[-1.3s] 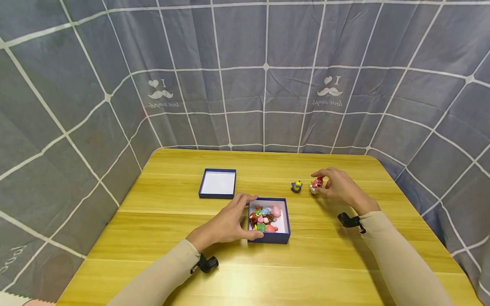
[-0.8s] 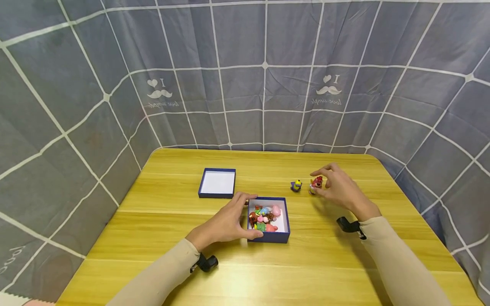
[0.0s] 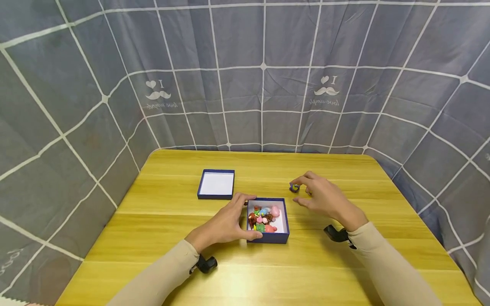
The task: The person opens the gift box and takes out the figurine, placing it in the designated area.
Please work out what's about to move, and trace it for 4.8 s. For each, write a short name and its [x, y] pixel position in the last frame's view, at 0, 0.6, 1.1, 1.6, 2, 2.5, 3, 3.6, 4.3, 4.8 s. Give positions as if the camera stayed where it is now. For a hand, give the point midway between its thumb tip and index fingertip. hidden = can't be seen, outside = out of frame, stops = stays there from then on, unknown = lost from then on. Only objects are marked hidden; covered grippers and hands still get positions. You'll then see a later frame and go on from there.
red-brown and green figurine: [254, 216] [254, 216] [254, 216] [254, 216] [255, 216] [258, 216] [258, 215] [257, 213] [256, 209] [263, 204]
right hand: [290, 194] [266, 200] [252, 213] [250, 217] [251, 220] [252, 222] [251, 222] [251, 217] [250, 209] [258, 204]

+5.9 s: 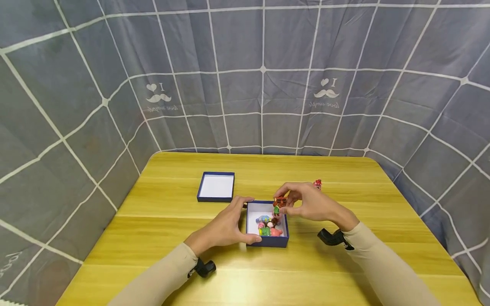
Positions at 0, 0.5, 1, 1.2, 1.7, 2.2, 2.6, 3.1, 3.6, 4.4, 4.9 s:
red-brown and green figurine: [279, 205] [288, 200] [300, 198] [304, 197] [319, 194] [328, 192] [332, 189] [334, 186] stops
right hand: [276, 206] [285, 202] [299, 199] [303, 198] [316, 194] [327, 192] [329, 189] [332, 185] [331, 187] [329, 182] [309, 186]

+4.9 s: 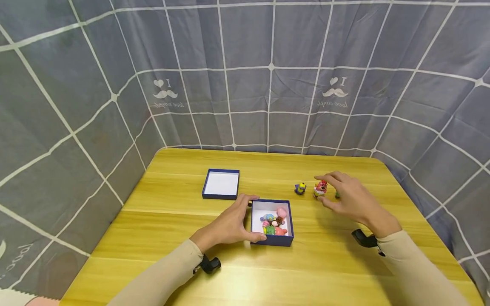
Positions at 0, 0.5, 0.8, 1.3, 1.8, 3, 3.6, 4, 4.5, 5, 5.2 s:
light blue figurine: [268, 218] [268, 218] [268, 218] [269, 216] [269, 216] [272, 210] [281, 203] [292, 200] [302, 202] [306, 205] [305, 206]
right hand: [315, 189] [283, 203] [272, 213] [265, 221] [262, 221] [265, 215] [274, 206] [287, 202] [295, 206] [301, 208] [300, 208]

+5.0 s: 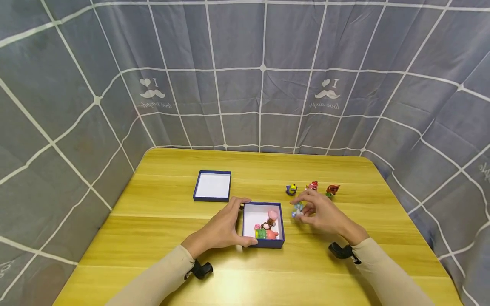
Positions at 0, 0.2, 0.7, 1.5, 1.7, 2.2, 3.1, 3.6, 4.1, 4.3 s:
green, yellow and coral figurine: [266, 234] [266, 234] [266, 234] [266, 234] [266, 234] [266, 234] [266, 234] [264, 233] [260, 231] [258, 226]
right hand: [292, 212] [291, 213] [288, 213] [286, 214] [286, 213] [284, 209] [260, 227] [259, 234] [255, 231] [253, 227]

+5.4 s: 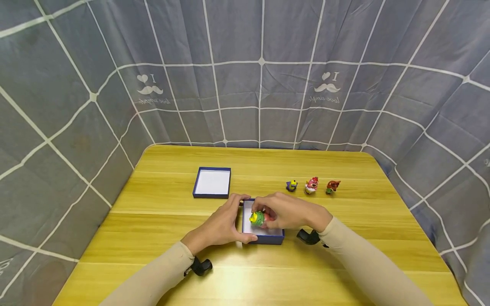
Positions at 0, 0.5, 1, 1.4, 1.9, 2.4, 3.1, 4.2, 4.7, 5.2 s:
green, yellow and coral figurine: [261, 218] [263, 217] [266, 215] [267, 213] [268, 210] [275, 207] [280, 204] [290, 205] [296, 205] [301, 205]
right hand: [255, 221] [257, 218] [260, 217] [262, 215] [265, 211] [270, 208] [274, 207] [282, 210] [289, 209] [292, 208]

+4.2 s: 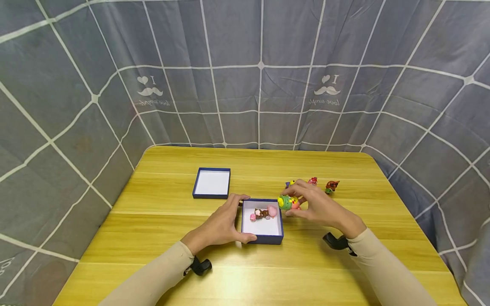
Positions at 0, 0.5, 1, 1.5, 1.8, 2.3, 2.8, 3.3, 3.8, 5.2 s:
green, yellow and coral figurine: [289, 202] [295, 203] [300, 202] [307, 206] [311, 206] [313, 205] [313, 204] [313, 203] [313, 204] [310, 205]
right hand: [282, 207] [288, 207] [291, 205] [300, 208] [304, 210] [303, 210] [305, 205] [307, 203] [309, 204] [291, 203]

